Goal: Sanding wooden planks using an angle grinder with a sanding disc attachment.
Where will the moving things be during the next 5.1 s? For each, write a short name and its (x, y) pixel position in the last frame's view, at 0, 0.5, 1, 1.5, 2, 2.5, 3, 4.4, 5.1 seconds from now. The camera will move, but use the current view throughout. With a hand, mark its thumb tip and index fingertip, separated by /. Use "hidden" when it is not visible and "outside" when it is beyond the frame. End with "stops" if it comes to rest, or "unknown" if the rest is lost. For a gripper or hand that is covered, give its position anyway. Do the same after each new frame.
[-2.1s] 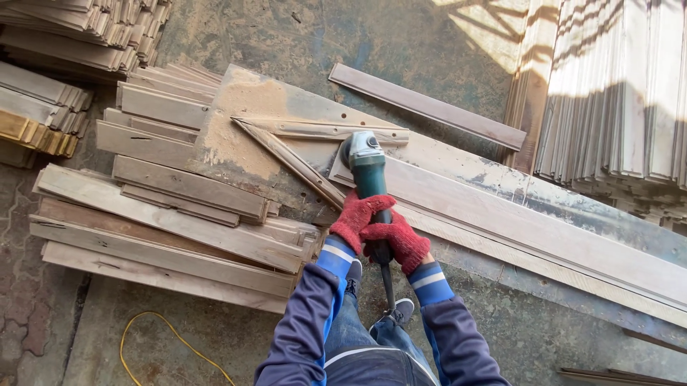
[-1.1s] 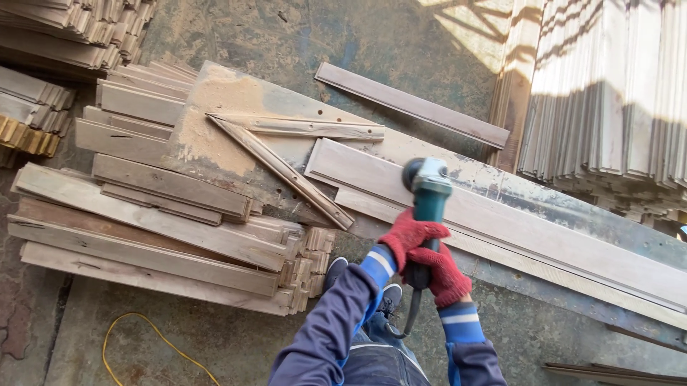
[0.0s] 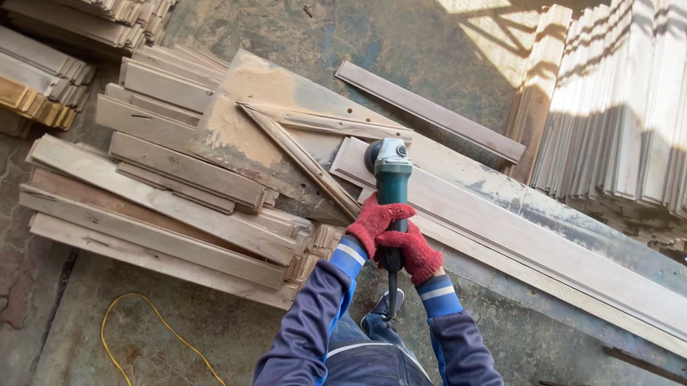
teal angle grinder: (392, 190) (390, 189) (376, 180) (386, 181) (392, 192) (460, 231) (431, 216) (387, 191) (372, 185)
left hand: (412, 209)/(397, 195) (410, 207)/(396, 194) (397, 195)/(383, 185) (406, 199)/(393, 188) (414, 210)/(399, 197) (474, 254)/(457, 233) (450, 236)/(433, 220) (408, 208)/(392, 196) (394, 202)/(380, 192)
right hand: (375, 244)/(381, 230) (374, 240)/(380, 228) (369, 230)/(373, 220) (377, 232)/(381, 222) (379, 243)/(383, 230) (436, 277)/(443, 265) (421, 264)/(427, 253) (377, 242)/(380, 231) (364, 235)/(367, 226)

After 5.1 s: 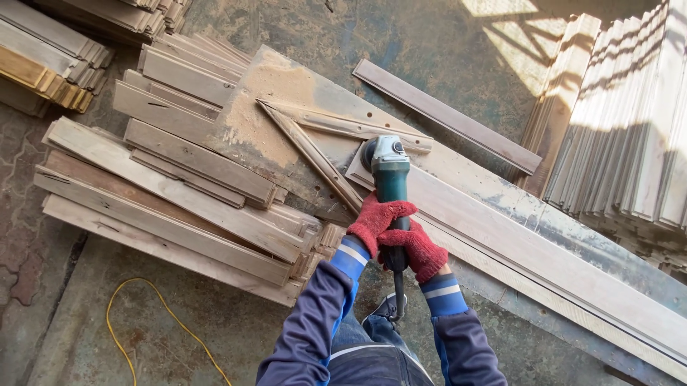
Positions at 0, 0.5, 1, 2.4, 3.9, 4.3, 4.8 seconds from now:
teal angle grinder: (392, 188) (402, 194) (429, 210) (422, 211) (547, 292) (490, 248) (510, 262)
left hand: (414, 206)/(399, 195) (419, 212)/(404, 199) (441, 232)/(426, 215) (439, 226)/(423, 212) (555, 318)/(540, 295) (501, 269)/(487, 250) (519, 279)/(506, 263)
right hand: (382, 238)/(385, 228) (385, 246)/(390, 234) (404, 260)/(408, 245) (412, 262)/(418, 254) (519, 329)/(517, 324) (467, 293)/(469, 283) (488, 304)/(490, 297)

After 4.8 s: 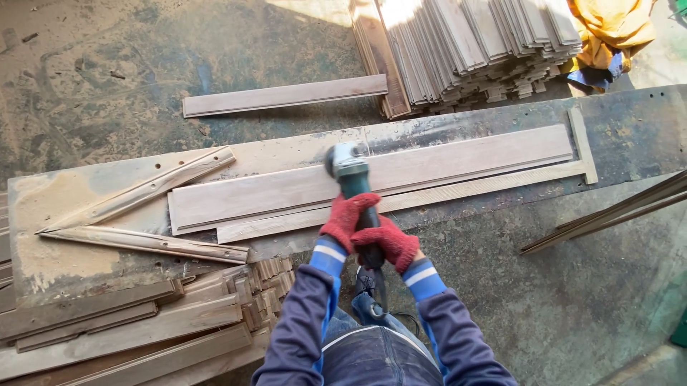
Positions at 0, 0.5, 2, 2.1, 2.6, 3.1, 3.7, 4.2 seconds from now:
teal angle grinder: (355, 190) (419, 196) (216, 231) (224, 232) (349, 211) (297, 218) (227, 216) (395, 175)
left hand: (376, 196)/(365, 188) (447, 211)/(427, 199) (246, 230)/(239, 226) (253, 230)/(245, 225) (367, 226)/(361, 214) (323, 225)/(312, 213) (254, 214)/(248, 211) (418, 188)/(403, 177)
right hand: (351, 240)/(356, 230) (407, 245)/(410, 237) (220, 289)/(232, 273) (230, 289)/(241, 272) (347, 266)/(345, 258) (290, 281)/(296, 266) (230, 269)/(242, 256) (385, 224)/(385, 216)

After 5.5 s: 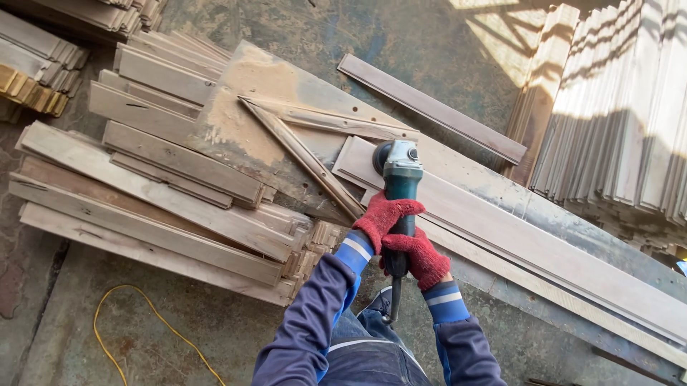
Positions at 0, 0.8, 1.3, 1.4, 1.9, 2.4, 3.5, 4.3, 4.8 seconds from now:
teal angle grinder: (400, 191) (495, 236) (564, 275) (548, 265) (434, 203) (396, 196) (386, 202) (387, 199) (404, 199)
left hand: (418, 206)/(405, 194) (511, 256)/(492, 238) (580, 304)/(551, 278) (566, 294)/(538, 268) (450, 219)/(433, 204) (415, 210)/(401, 199) (407, 217)/(392, 207) (406, 211)/(393, 203) (422, 212)/(408, 201)
right hand: (384, 242)/(386, 235) (474, 279)/(475, 273) (535, 312)/(534, 305) (522, 303)/(521, 297) (418, 255)/(418, 247) (382, 249)/(384, 241) (366, 258)/(372, 246) (372, 252)/(376, 241) (385, 247)/(390, 240)

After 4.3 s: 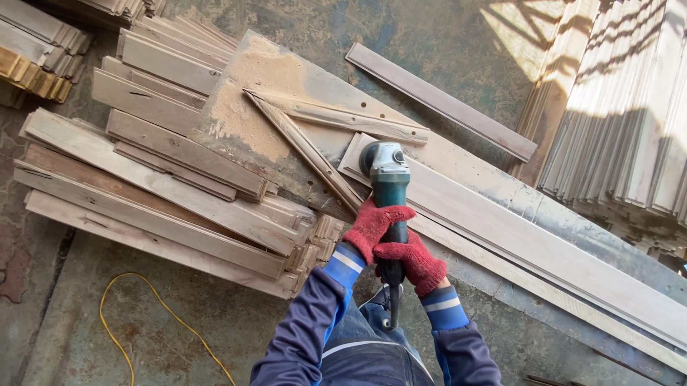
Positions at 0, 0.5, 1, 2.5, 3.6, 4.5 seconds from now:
teal angle grinder: (390, 196) (407, 197) (382, 190) (461, 234) (466, 235) (512, 272)
left hand: (409, 209)/(396, 200) (425, 210)/(412, 199) (400, 200)/(385, 191) (478, 255)/(459, 235) (478, 254)/(462, 235) (524, 295)/(504, 270)
right hand: (373, 251)/(377, 239) (387, 246)/(391, 238) (374, 244)/(381, 233) (439, 281)/(440, 275) (441, 281)/(445, 274) (486, 310)/(483, 304)

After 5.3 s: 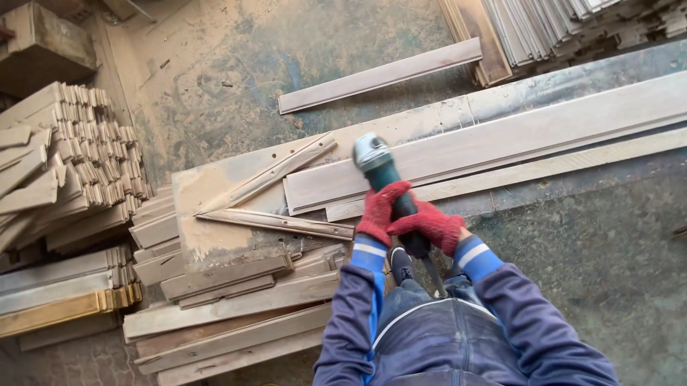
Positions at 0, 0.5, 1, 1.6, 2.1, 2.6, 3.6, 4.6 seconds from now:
teal angle grinder: (384, 180) (383, 180) (358, 182) (353, 184) (411, 174) (313, 188) (517, 166) (338, 190)
left hand: (405, 213)/(399, 185) (403, 183)/(392, 180) (378, 183)/(367, 182) (375, 183)/(363, 182) (431, 180)/(417, 175) (333, 189)/(323, 189) (540, 178)/(518, 169) (359, 194)/(348, 191)
right hand: (388, 229)/(395, 215) (383, 228)/(390, 217) (360, 229)/(369, 216) (354, 227)/(365, 212) (408, 221)/(416, 215) (310, 237)/(322, 220) (506, 213)/(507, 212) (339, 239)/(347, 225)

